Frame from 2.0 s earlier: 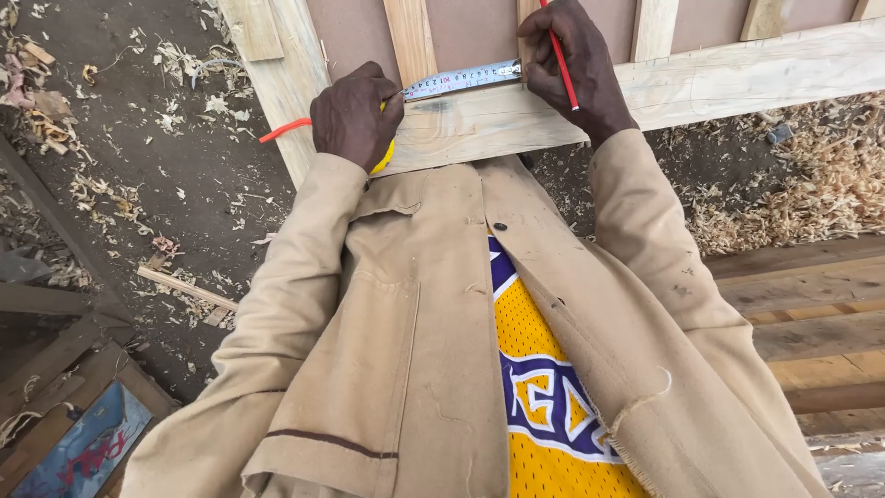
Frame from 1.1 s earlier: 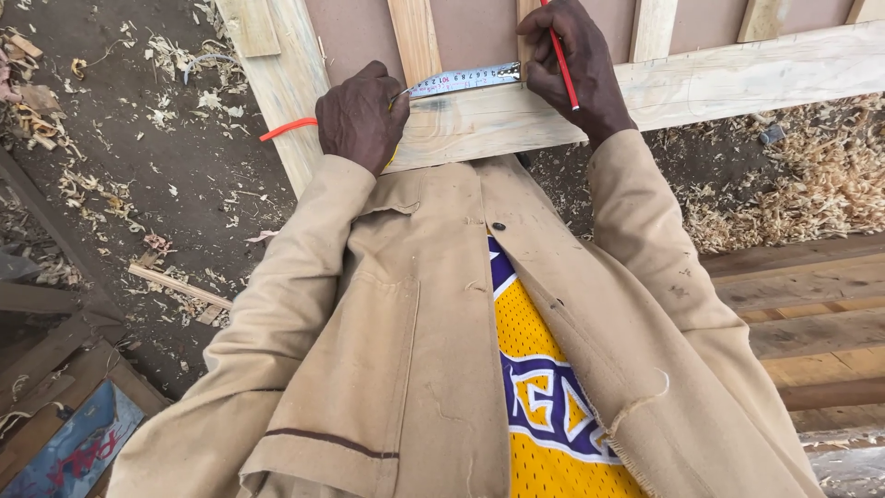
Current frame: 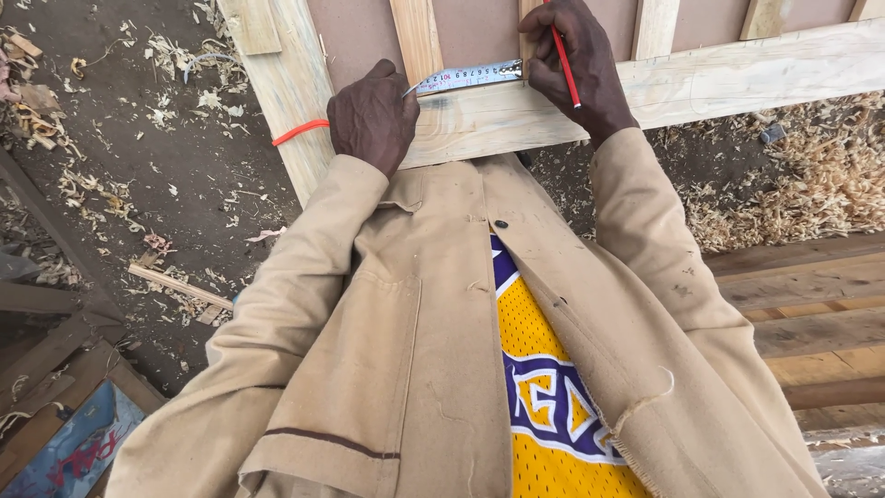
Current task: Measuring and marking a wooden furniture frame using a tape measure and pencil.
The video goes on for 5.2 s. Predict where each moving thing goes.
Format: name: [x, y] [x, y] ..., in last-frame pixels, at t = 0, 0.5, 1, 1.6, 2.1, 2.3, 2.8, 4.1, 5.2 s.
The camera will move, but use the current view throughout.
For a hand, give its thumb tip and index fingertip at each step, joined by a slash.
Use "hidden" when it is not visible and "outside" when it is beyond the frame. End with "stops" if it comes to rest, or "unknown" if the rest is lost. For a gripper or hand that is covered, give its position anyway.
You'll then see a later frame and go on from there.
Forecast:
yellow tape measure: [401, 118] [404, 118] [414, 82] [422, 81] [422, 78] [417, 78] [421, 78] [369, 172] [378, 132]
red pencil: [563, 54] [567, 62] [561, 55] [563, 53] [562, 55] [561, 55] [561, 54] [586, 102] [546, 68]
left hand: [409, 93]/[396, 113] [412, 94]/[398, 101] [446, 4]/[401, 15] [436, 10]/[404, 22] [436, 9]/[405, 18] [429, 12]/[396, 19] [437, 3]/[404, 2] [397, 136]/[396, 136] [394, 90]/[394, 100]
right hand: [539, 68]/[523, 36] [537, 69]/[523, 34] [539, 66]/[526, 41] [542, 63]/[528, 41] [539, 66]/[526, 41] [539, 66]/[523, 41] [542, 67]/[525, 39] [526, 102]/[547, 89] [510, 67]/[507, 63]

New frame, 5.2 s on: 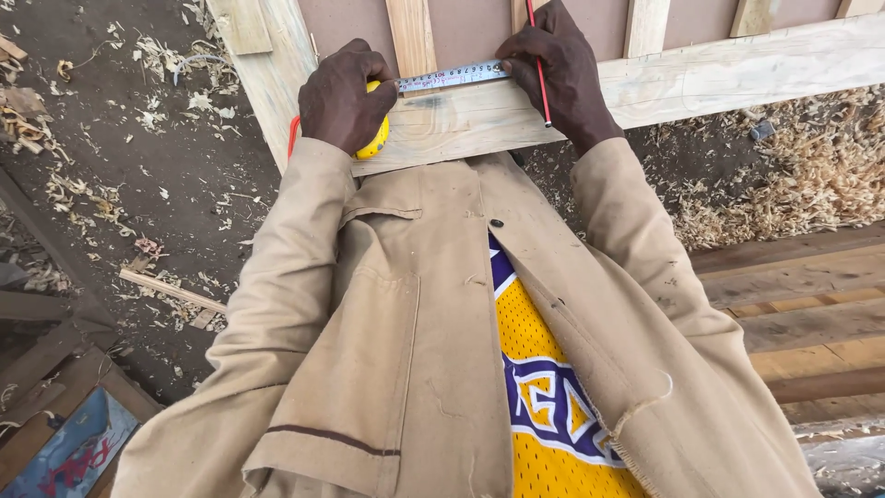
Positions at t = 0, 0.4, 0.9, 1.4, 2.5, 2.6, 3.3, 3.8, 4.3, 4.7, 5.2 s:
yellow tape measure: [371, 130] [373, 132] [376, 110] [377, 109] [249, 190] [247, 189] [266, 171] [276, 170] [278, 169] [269, 172] [338, 228]
red pencil: [539, 64] [538, 65] [536, 63] [537, 61] [448, 107] [438, 99] [427, 99] [428, 101] [427, 100] [456, 103] [609, 302]
left hand: [386, 87]/[387, 97] [387, 86]/[384, 99] [388, 95]/[383, 102] [387, 99]/[384, 106] [269, 144]/[263, 144] [270, 142]/[263, 145] [275, 125]/[273, 132] [278, 128]/[272, 137] [281, 126]/[274, 135] [281, 127]/[273, 142] [376, 198]/[369, 199]
right hand: [503, 63]/[499, 58] [504, 61]/[501, 57] [506, 59]/[503, 57] [506, 61]/[503, 60] [417, 84]/[402, 85] [411, 83]/[399, 84] [411, 99]/[397, 83] [410, 101]/[396, 80] [408, 98]/[396, 80] [427, 105]/[419, 94] [570, 291]/[530, 254]

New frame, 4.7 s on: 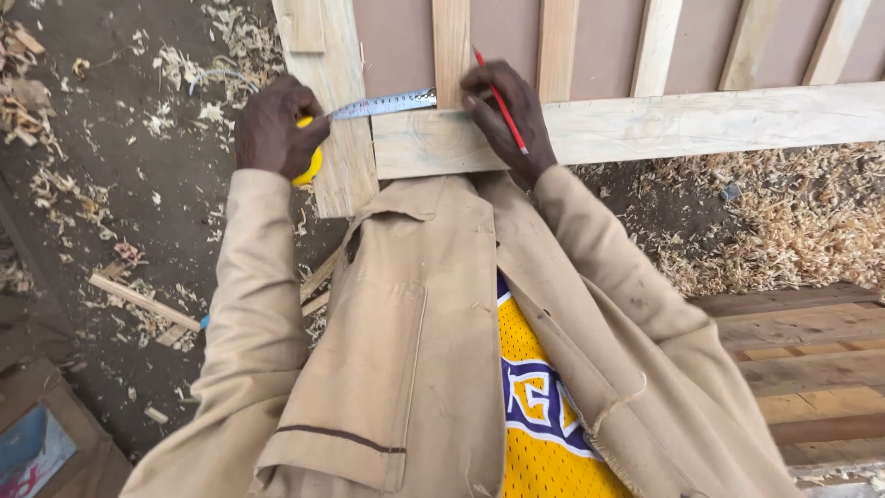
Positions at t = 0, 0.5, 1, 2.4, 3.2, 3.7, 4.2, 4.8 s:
yellow tape measure: [306, 158] [369, 214] [533, 259] [835, 289] outside outside outside outside
red pencil: [501, 102] [665, 246] hidden outside outside outside outside outside
left hand: [324, 117]/[315, 129] [410, 188]/[402, 189] [587, 231]/[570, 246] [876, 290]/[864, 289] unknown
right hand: [474, 101]/[467, 92] [632, 232]/[589, 207] unknown

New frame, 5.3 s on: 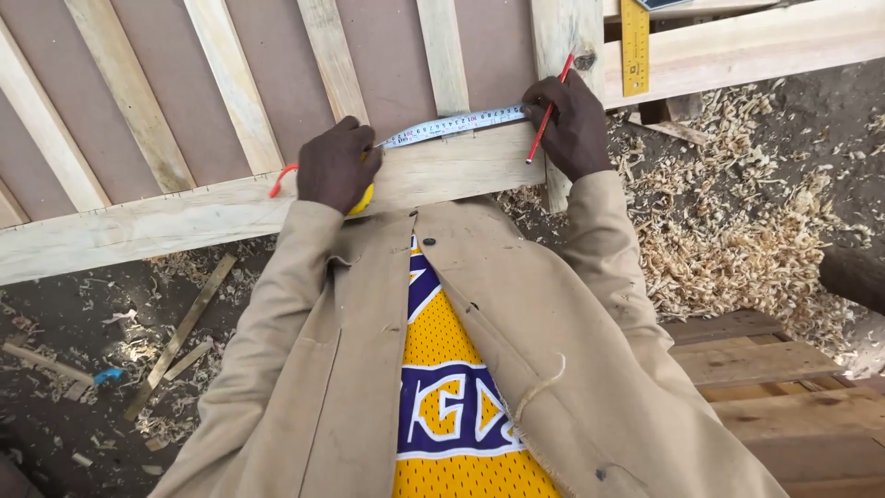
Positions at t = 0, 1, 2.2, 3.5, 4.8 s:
yellow tape measure: [358, 194] [415, 174] [408, 171] [414, 177] [418, 174]
left hand: [375, 148]/[362, 160] [436, 127]/[428, 131] [429, 130]/[424, 140] [428, 122]/[426, 127] [431, 123]/[430, 133]

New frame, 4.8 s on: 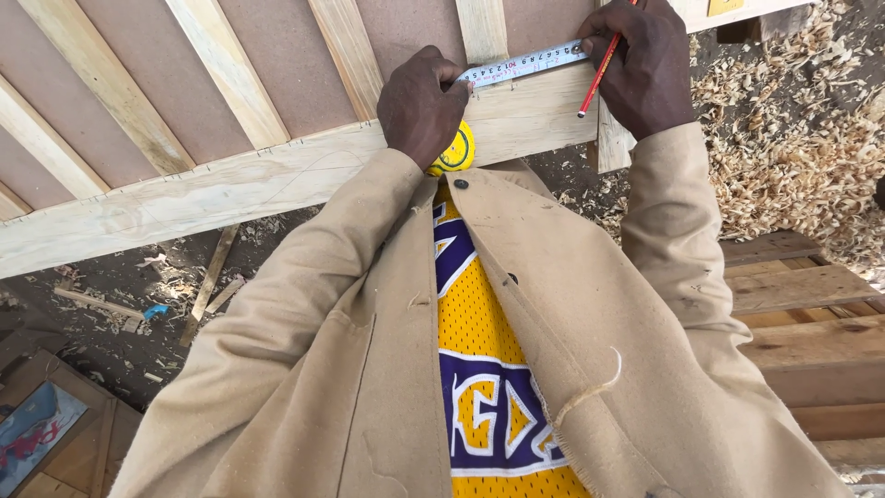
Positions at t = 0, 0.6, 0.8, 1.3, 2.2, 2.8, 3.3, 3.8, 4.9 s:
yellow tape measure: [454, 147] [456, 151] [456, 152] [454, 153] [299, 186] [337, 154] [340, 155] [325, 186] [336, 181]
red pencil: [606, 58] [611, 56] [611, 57] [619, 55] [486, 81] [474, 73] stops
left hand: [467, 80]/[466, 93] [470, 81]/[468, 93] [468, 82]/[461, 97] [469, 84]/[462, 98] [340, 133]/[331, 153] [360, 123]/[347, 144] [367, 125]/[330, 128] [346, 121]/[343, 137] [352, 121]/[356, 130]
right hand: [588, 48]/[582, 46] [591, 48]/[586, 41] [593, 46]/[585, 43] [596, 43]/[591, 36] [470, 80]/[466, 71] [453, 95]/[448, 90] stops

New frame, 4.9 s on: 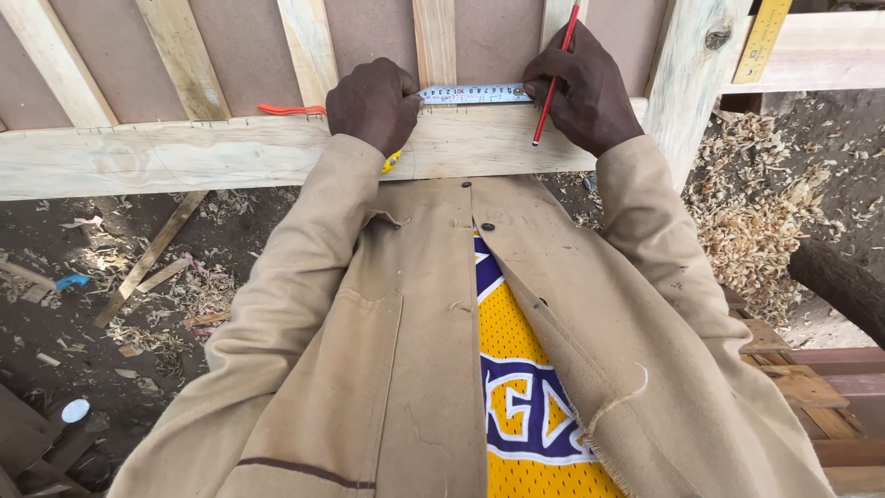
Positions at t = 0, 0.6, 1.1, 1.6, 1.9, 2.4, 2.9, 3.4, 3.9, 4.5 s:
yellow tape measure: [390, 155] [391, 159] [390, 159] [387, 163] [405, 130] [406, 134] [412, 130] [414, 126] stops
red pencil: [556, 75] [555, 74] [555, 72] [554, 74] [559, 71] [558, 70] [560, 70] [574, 69] [594, 74] [564, 80]
right hand: [531, 89]/[526, 84] [531, 90]/[526, 85] [529, 88]/[525, 85] [528, 91]/[525, 84] [524, 90]/[528, 78] [525, 91]/[527, 86] [528, 90]/[528, 84] [547, 75]/[540, 72] [562, 66]/[564, 63] [534, 97]/[531, 91]

